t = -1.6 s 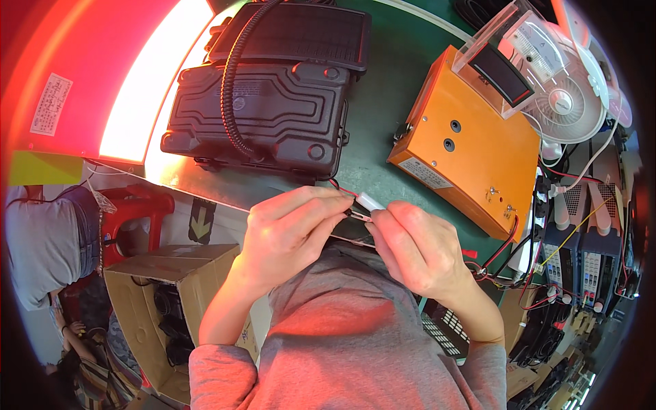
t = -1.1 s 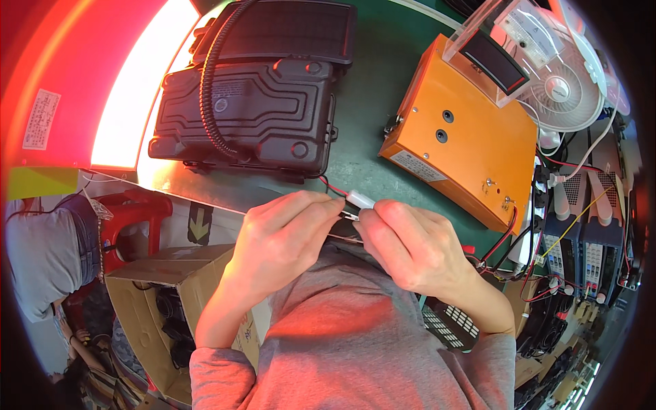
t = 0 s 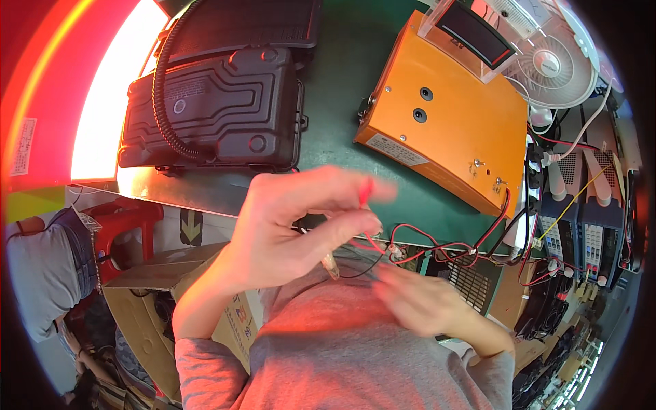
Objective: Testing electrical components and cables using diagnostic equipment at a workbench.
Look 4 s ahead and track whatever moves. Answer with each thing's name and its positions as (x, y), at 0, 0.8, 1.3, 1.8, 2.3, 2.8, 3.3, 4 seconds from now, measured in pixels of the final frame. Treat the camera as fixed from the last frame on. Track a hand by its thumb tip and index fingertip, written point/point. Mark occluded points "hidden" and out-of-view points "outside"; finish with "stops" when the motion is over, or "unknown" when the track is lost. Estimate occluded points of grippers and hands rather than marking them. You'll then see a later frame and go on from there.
black battery case with solar panel: (215, 96) (215, 96) (215, 96) (215, 96) (215, 96) (215, 96) (215, 96) (236, 93)
test clip on red lead: hidden hidden (384, 252) (359, 244) (355, 247) (356, 247) (355, 245) (386, 287)
red wire with white fuse holder: (320, 221) (319, 208) (318, 200) (319, 200) (320, 198) (320, 198) (322, 199) (317, 231)
left hand: (357, 217)/(377, 190) (319, 204)/(343, 215) (331, 245)/(343, 231) (329, 239)/(340, 224) (330, 241)/(341, 227) (330, 242)/(343, 231) (328, 242)/(344, 230) (181, 160)/(203, 55)
right hand: (398, 292)/(392, 278) (386, 284)/(386, 277) (379, 255)/(374, 234) (368, 242)/(379, 233) (374, 249)/(387, 250) (378, 247)/(388, 248) (378, 247)/(387, 244) (372, 295)/(368, 285)

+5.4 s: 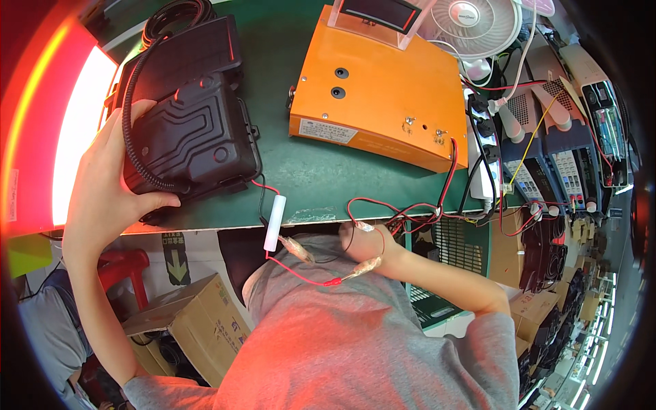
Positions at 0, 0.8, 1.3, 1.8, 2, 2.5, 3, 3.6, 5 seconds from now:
black battery case with solar panel: (187, 121) (179, 123) (179, 123) (172, 127) (179, 123) (190, 121) (194, 120) (199, 116) (209, 118)
black plug on test lead: hidden hidden hidden (364, 379) (255, 258) (251, 229) hidden hidden hidden
left hand: (162, 198)/(152, 101) (169, 281)/(162, 293) (147, 227)/(106, 163) (158, 195)/(153, 95) (182, 195)/(162, 111) (217, 194)/(180, 146) (219, 195)/(181, 139) (211, 205)/(179, 119) (210, 209)/(176, 117)
right hand: (353, 252)/(350, 243) (359, 241)/(363, 219) (395, 271)/(387, 261) (387, 368)/(352, 362) (269, 299)/(226, 245) (264, 247)/(242, 226) (255, 232)/(242, 221) (414, 143)/(418, 91) (368, 183)/(378, 164)

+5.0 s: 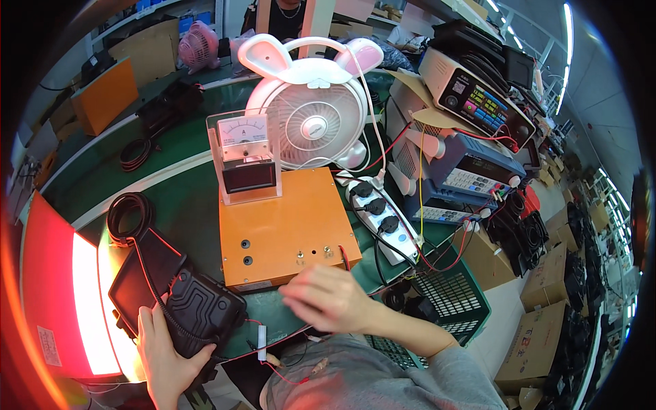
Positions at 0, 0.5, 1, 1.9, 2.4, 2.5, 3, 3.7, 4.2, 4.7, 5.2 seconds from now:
black battery case with solar panel: (182, 295) (177, 297) (178, 301) (170, 308) (169, 310) (170, 314) (178, 308) (177, 306) (177, 301) (153, 290) (153, 290)
coiled black corrugated cable: (129, 217) (129, 217) (129, 217) (129, 217) (125, 208) (135, 191) (277, 205) (257, 213) (267, 204) (267, 204) (271, 211)
left hand: (206, 352)/(162, 300) (207, 348)/(164, 301) (209, 349)/(163, 302) (213, 363)/(153, 317) (200, 362)/(140, 327) (175, 363)/(134, 342) (156, 343)/(152, 327) (154, 342)/(144, 349) (164, 318)/(137, 299) (191, 310)/(165, 259) (245, 261)/(238, 219)
right hand: (289, 307)/(287, 295) (229, 367)/(236, 353) (288, 356)/(277, 334) (161, 250)/(155, 229) (117, 234)/(127, 209) (131, 231)/(146, 191) (263, 234)/(279, 207) (240, 240)/(253, 208) (328, 250)/(322, 234) (331, 248)/(323, 230) (331, 272)/(329, 258)

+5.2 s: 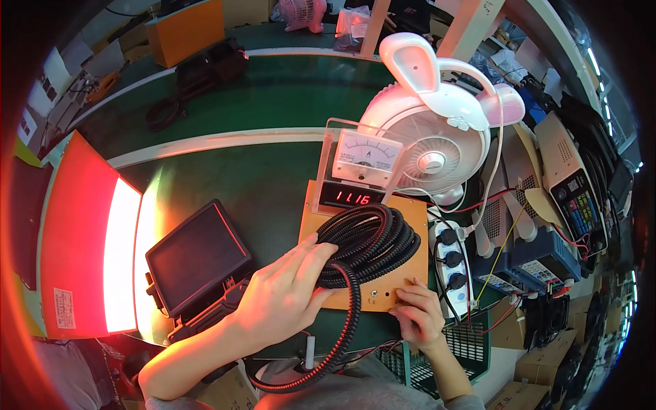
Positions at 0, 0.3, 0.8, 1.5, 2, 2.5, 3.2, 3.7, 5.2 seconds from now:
black battery case with solar panel: (205, 277) (205, 277) (205, 277) (218, 289) (159, 279) (149, 261) (154, 267) (179, 308) (179, 308)
coiled black corrugated cable: (364, 244) (366, 245) (352, 242) (301, 214) (220, 161) (219, 167) (226, 174) (238, 189) (238, 189)
test clip on black lead: hidden hidden hidden hidden (254, 322) (254, 322) (254, 322) (254, 322) (293, 389)
red wire with white fuse holder: (310, 352) (310, 352) (310, 352) (310, 352) (310, 352) (310, 352) (310, 352) (310, 352) (252, 336)
left hand: (319, 286)/(330, 248) (324, 289)/(334, 248) (297, 296)/(275, 225) (191, 335)/(186, 308) (130, 313)/(134, 298) (115, 287)/(118, 276) (120, 300)/(124, 287) (165, 364)/(156, 362) (288, 383)/(293, 370)
right hand: (390, 309)/(396, 301) (381, 310)/(392, 286) (368, 316)/(374, 286) (272, 269)/(278, 233) (214, 204)/(216, 185) (215, 209)/(212, 191) (217, 228)/(213, 215) (300, 372)/(304, 355) (328, 392)/(323, 381)

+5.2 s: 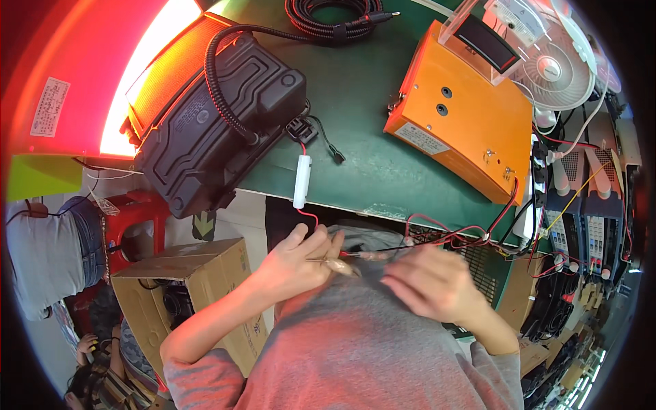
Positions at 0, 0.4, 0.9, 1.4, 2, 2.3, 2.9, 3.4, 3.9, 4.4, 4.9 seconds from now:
black battery case with solar panel: (215, 118) (215, 118) (215, 118) (225, 4) outside outside outside outside outside outside hidden
black battery case with solar panel: outside outside outside outside outside outside hidden hidden outside (290, 77) (259, 104)
coiled black corrugated cable: (333, 14) (333, 14) (333, 14) outside outside outside outside outside outside outside hidden
coiled black corrugated cable: outside outside outside outside outside outside outside outside (182, 13) outside (291, 18)
test clip on black lead: (340, 266) (346, 246) (328, 221) hidden hidden hidden hidden hidden hidden hidden hidden
test clip on red lead: (373, 256) (371, 268) (402, 245) hidden hidden hidden hidden hidden hidden hidden hidden
red wire with white fuse holder: (301, 181) (295, 179) (302, 171) (323, 47) outside outside outside outside outside outside hidden
red wire with white fuse holder: hidden hidden hidden hidden hidden hidden hidden hidden (488, 87) (342, 148) (294, 190)
left hand: (329, 259)/(343, 240) (335, 272)/(345, 262) (295, 257)/(284, 179) (224, 40)/(193, 8) outside (339, 1)/outside outside outside unknown
right hand: (385, 280)/(390, 259) (360, 275)/(364, 262) (385, 244)/(403, 213) outside outside outside unknown

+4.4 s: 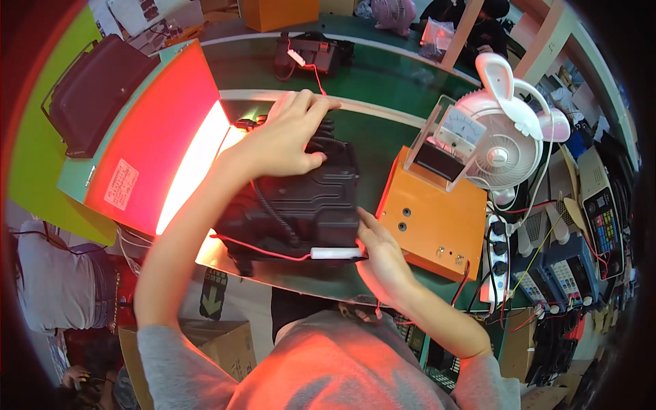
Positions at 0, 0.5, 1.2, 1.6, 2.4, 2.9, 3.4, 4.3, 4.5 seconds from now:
black battery case with solar panel: (297, 205) (277, 225) stops
coiled black corrugated cable: (302, 131) (298, 160) stops
test clip on black lead: hidden hidden (342, 326) (381, 290) (361, 283) (360, 288) (362, 288) (358, 323) (358, 323)
red wire with white fuse holder: (334, 253) (301, 284) (301, 284) (301, 284) (301, 284) (301, 284) (301, 284) (304, 283) (305, 291)
left hand: (319, 153)/(333, 111) (301, 226)/(313, 204) (276, 302)/(267, 283) (344, 290)/(344, 280) (347, 287)/(338, 267) (352, 289)/(339, 273) (351, 290)/(346, 277) (220, 279)/(230, 267) (215, 283)/(230, 280)
right hand: (354, 224)/(352, 206) (374, 339)/(362, 327) (346, 333)/(341, 321) (379, 296)/(373, 282) (371, 290)/(368, 278) (383, 300)/(373, 286) (389, 301)/(381, 292) (374, 344)/(359, 333) (374, 328)/(368, 310)

